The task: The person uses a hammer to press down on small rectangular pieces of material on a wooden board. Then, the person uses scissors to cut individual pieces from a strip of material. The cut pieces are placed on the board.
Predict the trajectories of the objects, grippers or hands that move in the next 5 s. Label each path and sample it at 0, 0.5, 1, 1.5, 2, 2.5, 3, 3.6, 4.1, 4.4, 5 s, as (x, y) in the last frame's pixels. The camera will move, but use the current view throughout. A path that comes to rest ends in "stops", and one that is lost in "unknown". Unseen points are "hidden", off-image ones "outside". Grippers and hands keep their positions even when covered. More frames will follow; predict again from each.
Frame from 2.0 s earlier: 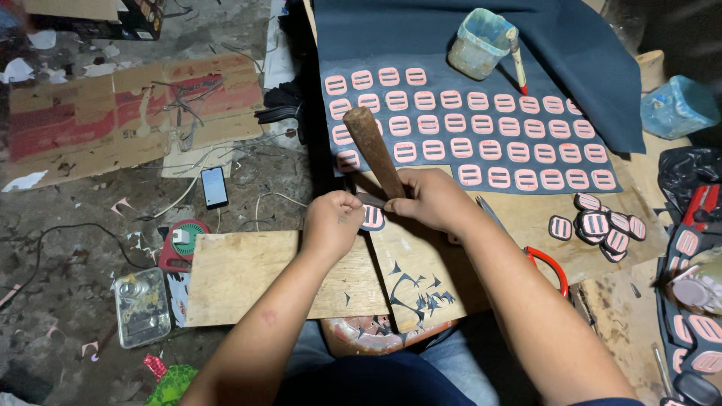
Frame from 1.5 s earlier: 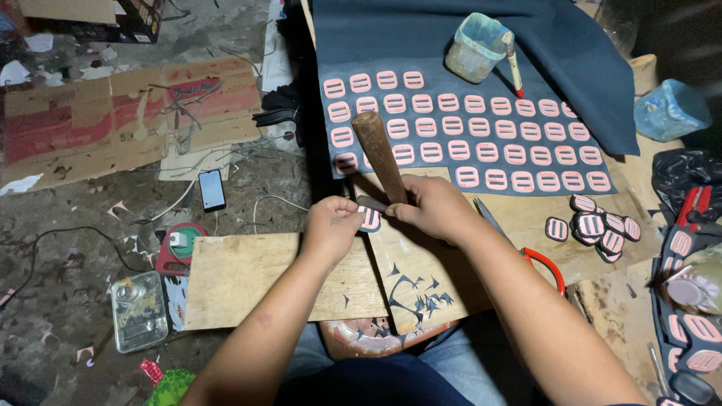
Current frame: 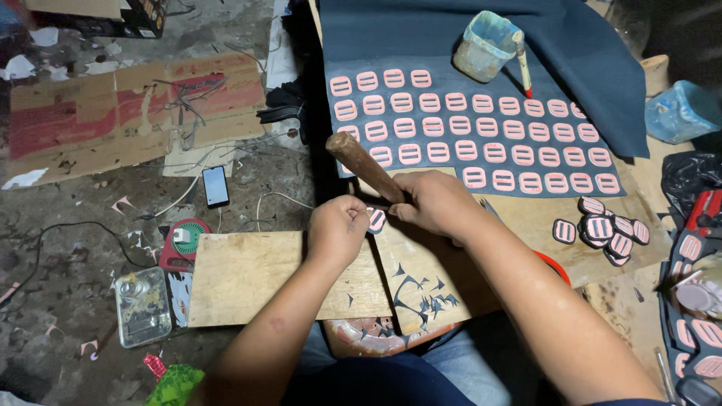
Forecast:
wooden-handled hammer: (371, 173) (375, 171) (379, 172) (384, 170) (382, 159) (382, 163) (366, 161) (375, 165) (375, 157) (379, 164) (388, 167)

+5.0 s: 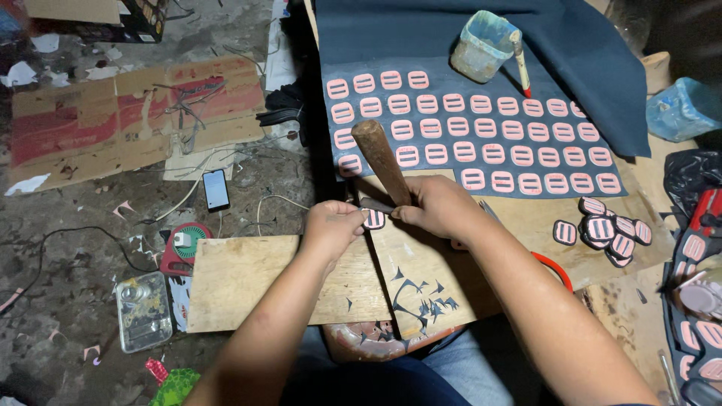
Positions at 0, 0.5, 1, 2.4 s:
wooden-handled hammer: (386, 169) (369, 163) (381, 180) (384, 166)

